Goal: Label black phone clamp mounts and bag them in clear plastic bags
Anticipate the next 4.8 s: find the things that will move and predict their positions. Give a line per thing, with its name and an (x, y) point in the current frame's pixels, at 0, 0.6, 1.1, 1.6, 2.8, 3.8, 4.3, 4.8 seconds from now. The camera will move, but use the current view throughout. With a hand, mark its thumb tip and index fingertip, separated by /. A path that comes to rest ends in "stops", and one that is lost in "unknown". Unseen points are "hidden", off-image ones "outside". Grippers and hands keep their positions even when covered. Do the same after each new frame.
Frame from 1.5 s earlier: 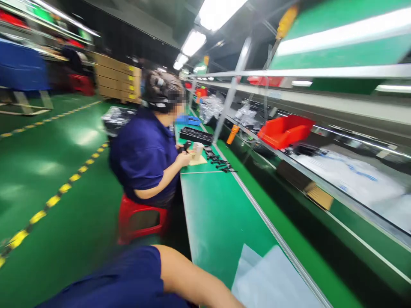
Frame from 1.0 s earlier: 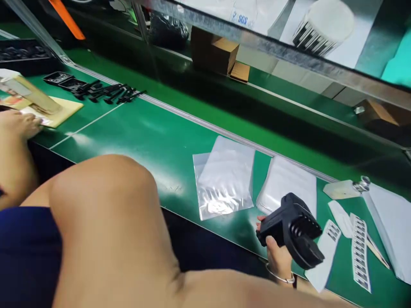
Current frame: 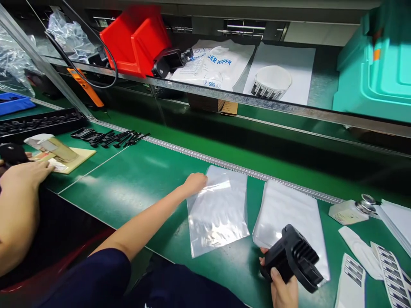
black phone clamp mount: (292, 257) (287, 253) (243, 238) hidden (219, 247) (216, 242) (224, 244) (213, 244)
clear plastic bag: (217, 216) (218, 198) (218, 193) stops
left hand: (204, 182)/(206, 183) (229, 202)/(234, 188) (234, 207)/(238, 203) unknown
right hand: (272, 263)/(275, 250) (271, 263)/(271, 250) (246, 261)/(256, 233) (313, 264)/(292, 247) (248, 244)/(244, 253) (249, 245)/(242, 246) (244, 262)/(246, 236) (248, 258)/(242, 239)

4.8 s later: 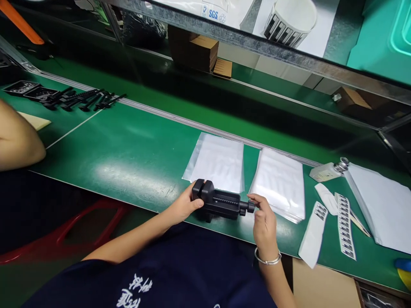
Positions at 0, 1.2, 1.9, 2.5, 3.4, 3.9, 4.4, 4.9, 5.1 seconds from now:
black phone clamp mount: (218, 202) (230, 200) (234, 206) (235, 212) (224, 203) (223, 203) (228, 207) (230, 210) (227, 205)
left hand: (204, 201)/(208, 187) (215, 213)/(216, 188) (214, 219)/(218, 193) (211, 225)/(220, 195) (217, 199)/(218, 182) (215, 200)/(213, 183) (221, 210)/(215, 186) (222, 213)/(218, 190) (221, 198)/(217, 186)
right hand: (253, 209)/(243, 197) (243, 212)/(247, 196) (247, 214)/(251, 200) (248, 220)/(254, 204) (256, 220)/(258, 202) (255, 212)/(250, 204) (260, 213)/(253, 210) (265, 208)/(254, 211) (259, 215)/(255, 204)

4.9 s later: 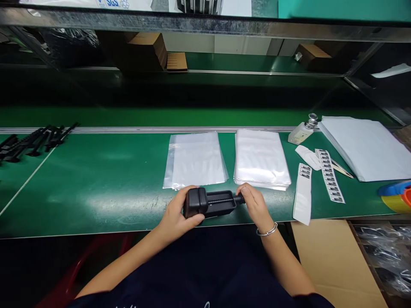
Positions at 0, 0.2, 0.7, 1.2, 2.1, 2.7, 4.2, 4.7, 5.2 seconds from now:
black phone clamp mount: (211, 203) (206, 199) (203, 192) (212, 189) (197, 173) (226, 192) (214, 193) (203, 197) (214, 199)
left hand: (201, 208)/(195, 187) (195, 195)/(195, 184) (186, 184)/(192, 177) (188, 180)/(196, 178) (169, 164)/(185, 166) (211, 200)/(214, 166) (190, 180)/(203, 185) (197, 179)/(208, 182) (208, 179)/(217, 185)
right hand: (243, 189)/(236, 195) (239, 198)/(235, 188) (239, 191)/(233, 184) (232, 186)/(231, 181) (204, 220)/(196, 208) (234, 183)/(225, 185) (226, 194)/(228, 188) (204, 210)/(209, 195) (223, 207)/(224, 196)

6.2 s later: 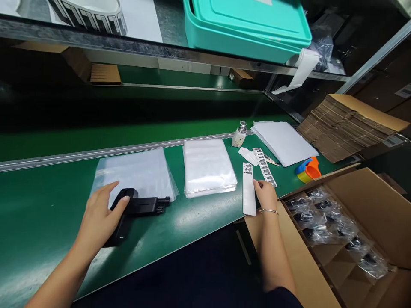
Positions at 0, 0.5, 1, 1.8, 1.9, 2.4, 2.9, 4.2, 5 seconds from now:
black phone clamp mount: (134, 210) (130, 210) (130, 210) (130, 210) (130, 210) (130, 210) (145, 211) (143, 221) (139, 223)
white backing strip with a few labels: (249, 188) (245, 198) (233, 211) (253, 199) (253, 198) (256, 182) (248, 178) stops
small black and white label sticker: hidden hidden (243, 186) hidden hidden hidden (202, 186) (129, 225) (124, 228)
left hand: (132, 195)/(128, 184) (218, 198)/(219, 184) (241, 186)/(241, 185) (242, 187)/(249, 176) (239, 187)/(246, 178) (196, 197)/(201, 189) (125, 207)/(131, 192) (135, 220)/(140, 203) (132, 228)/(139, 211)
right hand: (254, 182)/(256, 184) (248, 189)/(248, 192) (246, 191)/(247, 186) (247, 215)/(263, 202) (249, 214)/(263, 200) (254, 195)/(265, 179) (218, 182)/(218, 183) (156, 211)/(160, 217) (156, 211)/(159, 217)

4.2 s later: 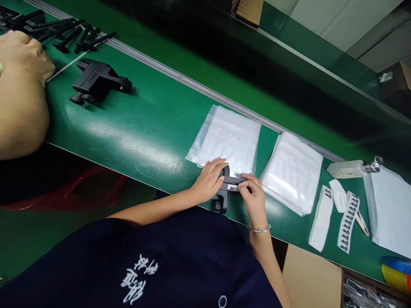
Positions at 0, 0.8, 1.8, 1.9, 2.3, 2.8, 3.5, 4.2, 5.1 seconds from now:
black phone clamp mount: (228, 184) (229, 185) (232, 186) (232, 187) (233, 186) (236, 187) (244, 204) (232, 189) (283, 202)
small black and white label sticker: (233, 187) (232, 188) (236, 189) (236, 190) hidden hidden (246, 205) (234, 190) (289, 205)
left hand: (221, 177)/(229, 166) (222, 184)/(231, 175) (220, 194)/(228, 188) (221, 194)/(229, 188) (230, 194)/(236, 188) (229, 199)/(235, 190) (296, 277)/(298, 239) (226, 199)/(232, 189) (216, 173)/(217, 169)
right hand: (240, 184)/(239, 190) (240, 184)/(239, 191) (244, 194)/(247, 177) (244, 192)/(246, 177) (244, 192)/(246, 177) (245, 192)/(246, 178) (337, 222)/(311, 185) (244, 194)/(245, 179) (285, 213)/(294, 201)

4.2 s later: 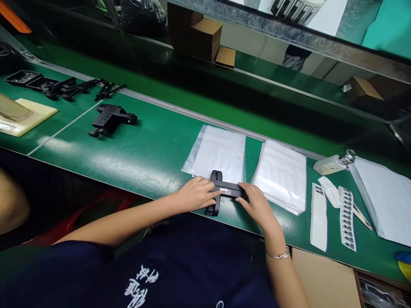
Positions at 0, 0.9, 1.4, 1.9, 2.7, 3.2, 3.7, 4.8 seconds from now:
black phone clamp mount: (223, 190) (267, 194) (271, 199) (260, 194) (238, 186) (265, 195) (248, 191) (234, 179)
small black and white label sticker: (225, 191) (273, 196) (277, 201) (263, 197) (237, 192) (269, 200) (250, 194) (229, 180)
left hand: (220, 202)/(225, 193) (210, 180)/(211, 177) (213, 180)/(212, 179) (236, 178)/(238, 167) (235, 190)/(237, 165) (214, 182)/(219, 174) (229, 179)/(230, 164) (230, 180)/(229, 162)
right hand: (237, 196)/(236, 182) (275, 207)/(282, 197) (277, 209)/(284, 198) unknown

